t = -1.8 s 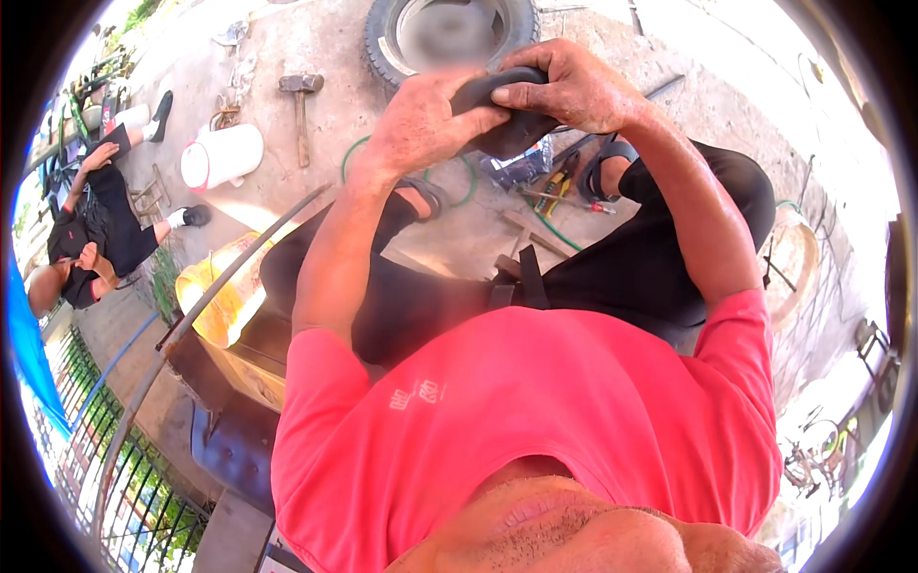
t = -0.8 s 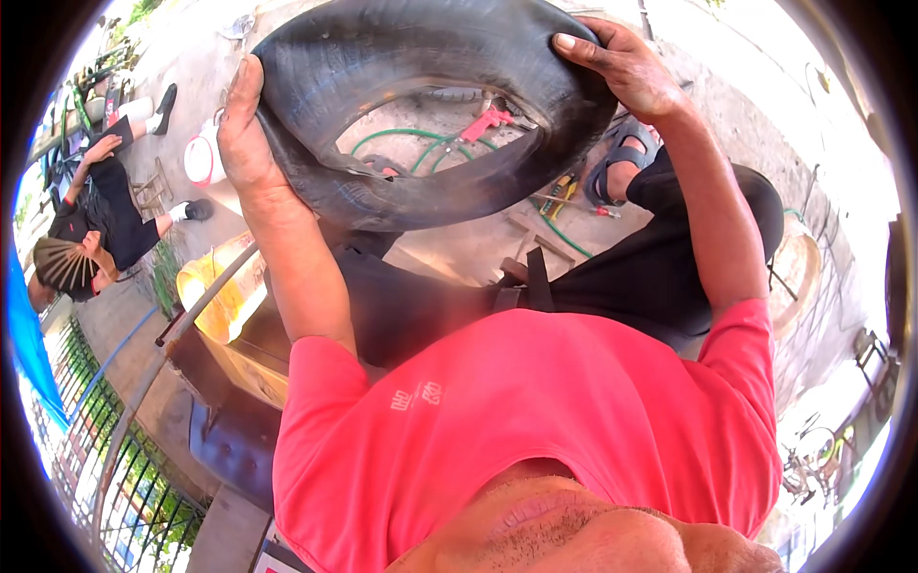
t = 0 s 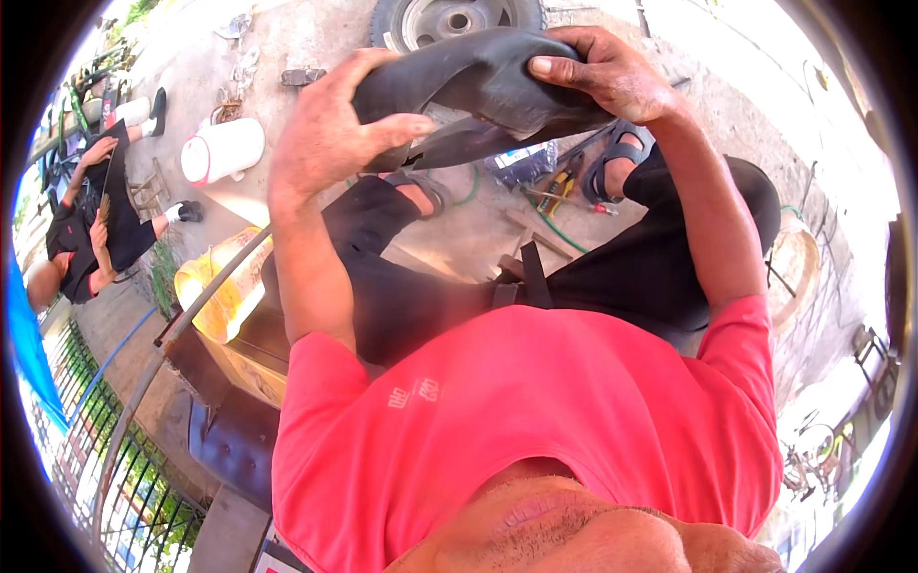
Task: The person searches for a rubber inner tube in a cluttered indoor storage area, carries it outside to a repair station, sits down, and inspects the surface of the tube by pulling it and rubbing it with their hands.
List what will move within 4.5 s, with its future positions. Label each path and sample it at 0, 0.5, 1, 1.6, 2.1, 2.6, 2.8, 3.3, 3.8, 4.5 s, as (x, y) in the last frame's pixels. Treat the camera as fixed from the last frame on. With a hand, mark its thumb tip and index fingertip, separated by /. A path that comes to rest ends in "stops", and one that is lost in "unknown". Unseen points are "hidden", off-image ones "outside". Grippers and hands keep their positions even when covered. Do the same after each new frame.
black rubber inner tube: (476, 86) (463, 98) (405, 63) (409, 61) (409, 56) (512, 76) (547, 96) (442, 81) (407, 58) (413, 64)
left hand: (421, 123)/(396, 61) (340, 67)/(354, 48) (187, 102)/(233, 55) (212, 106)/(222, 81) (216, 97)/(221, 76) (485, 131)/(478, 102) (498, 137)/(492, 115) (475, 89)/(468, 70) (359, 37)/(360, 28) (463, 89)/(458, 66)
right hand: (528, 66)/(511, 65) (544, 87)/(541, 58) (552, 41)/(542, 31) (571, 31)/(550, 18) (571, 28)/(549, 18) (509, 47)/(498, 54) (499, 53)/(487, 59) (497, 53)/(484, 40) (509, 39)/(497, 48) (515, 36)/(499, 50)

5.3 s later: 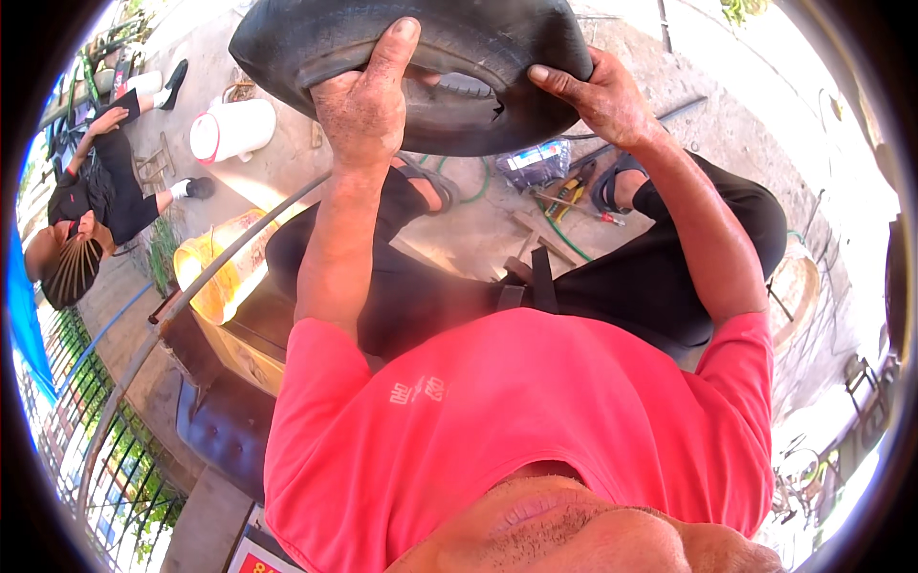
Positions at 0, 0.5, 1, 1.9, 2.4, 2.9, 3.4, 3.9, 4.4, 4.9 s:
black rubber inner tube: (430, 54) (450, 58) (447, 48) (417, 54) (448, 66) (412, 38) (442, 57) (416, 44) (402, 31) (442, 65)
left hand: (399, 20)/outside (489, 80)/(483, 55) (475, 59)/(470, 39) (413, 82)/(385, 11) (437, 49)/(428, 23) (322, 28)/outside (469, 83)/(460, 50) (333, 27)/(336, 8) (337, 56)/(343, 12) (483, 74)/(471, 49)
right hand: (534, 78)/(529, 68) (536, 66)/(529, 69) (544, 64)/(533, 54) (545, 56)/(540, 59) (550, 66)/(540, 55) (543, 72)/(544, 57) (547, 69)/(534, 67) (540, 85)/(543, 57) (550, 44)/(542, 45) (545, 76)/(531, 61)

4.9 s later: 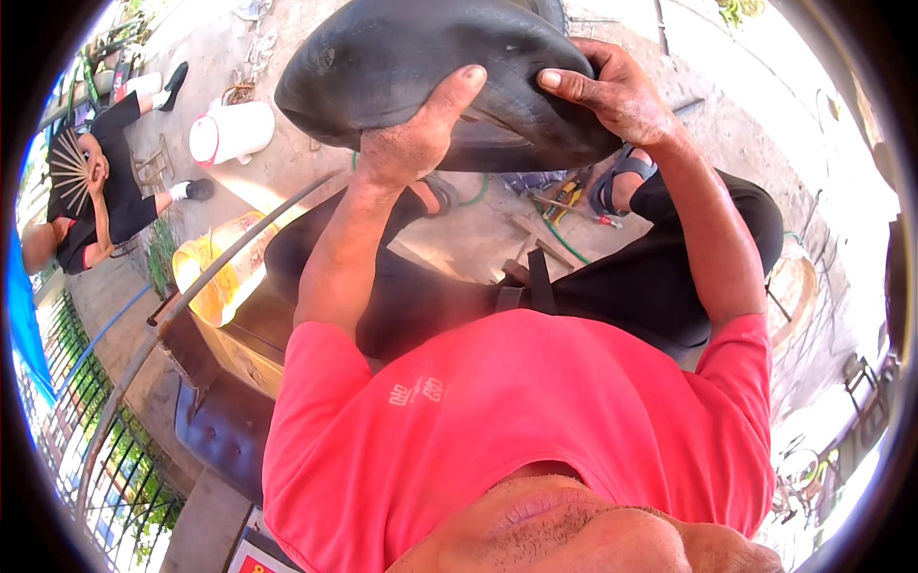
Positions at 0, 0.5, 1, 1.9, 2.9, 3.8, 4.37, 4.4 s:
black rubber inner tube: (442, 69) (416, 55) (419, 55) (450, 65) (425, 40) (395, 30) (410, 53) (414, 58)
left hand: (482, 78)/(470, 53) (350, 35)/(347, 11) (447, 59)/(439, 52) (491, 81)/(490, 68) (360, 21)/outside (275, 31)/outside (330, 112)/(381, 25) (370, 101)/(394, 23)
right hand: (543, 80)/(529, 65) (540, 71)/(541, 65) (543, 68)/(536, 67) (540, 71)/(529, 68) (550, 51)/(539, 54) (535, 76)/(530, 68) (549, 53)/(532, 56) (548, 56)/(531, 59)

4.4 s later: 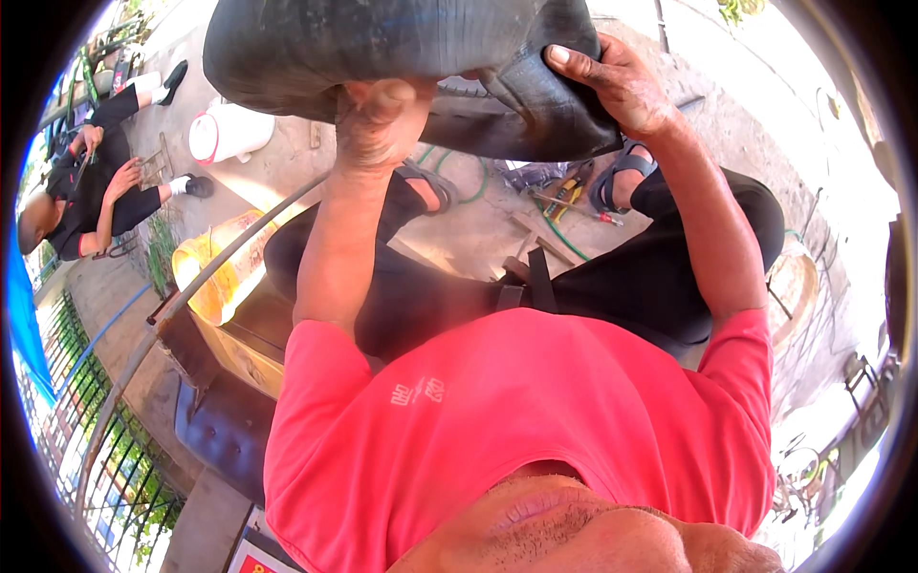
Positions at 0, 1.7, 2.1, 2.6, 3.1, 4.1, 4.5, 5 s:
black rubber inner tube: (416, 50) (474, 75) (469, 58) (437, 50) (422, 42) (428, 47) (428, 36) (447, 52)
left hand: (372, 92)/(396, 15) (474, 30)/outside (408, 49)/(410, 12) (481, 82)/(474, 55) (397, 6)/outside (407, 8)/outside (454, 47)/(452, 37) (445, 24)/outside
right hand: (550, 50)/(533, 53) (546, 50)/(530, 62) (546, 86)/(533, 65) (557, 32)/(538, 29) (543, 66)/(538, 55) (548, 59)/(541, 56) (561, 32)/(547, 41) (562, 31)/(551, 41)

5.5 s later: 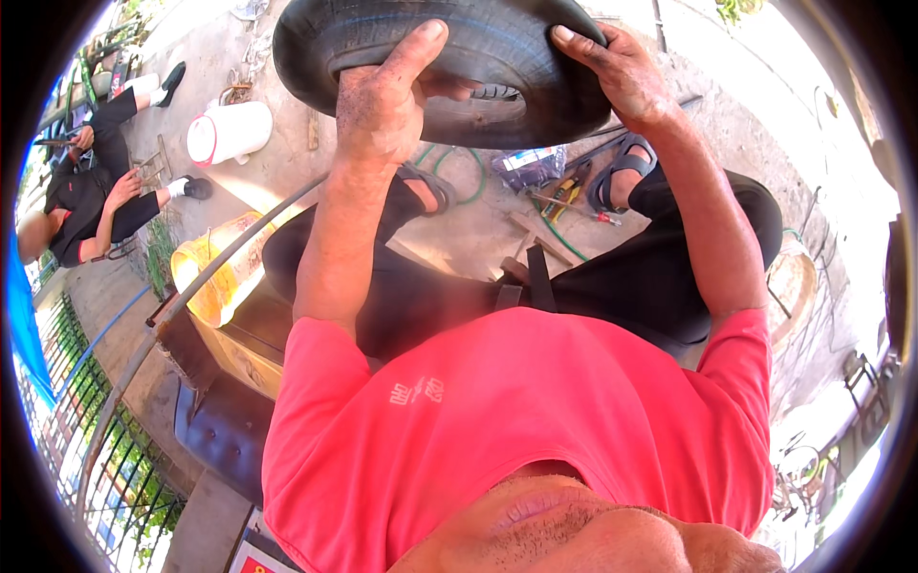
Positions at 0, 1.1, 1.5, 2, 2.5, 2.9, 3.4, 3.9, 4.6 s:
black rubber inner tube: (452, 57) (509, 113) (474, 99) (437, 90) (426, 105) (404, 152) (380, 163) (376, 157) (397, 128)
left hand: (434, 18)/(442, 2) (487, 74)/(469, 41) (431, 46)/(443, 24) (321, 72)/(336, 19) (318, 73)/(354, 24) (291, 49)/(337, 8) (296, 43)/(328, 32) (296, 48)/(335, 34) (300, 37)/(347, 22)
right hand: (561, 32)/(546, 40) (534, 51)/(494, 22) (576, 49)/(543, 45) (581, 16)/(603, 13) (536, 57)/outside (536, 44)/(542, 33) (544, 42)/(535, 48) (563, 42)/(566, 26) (561, 39)/(566, 42)

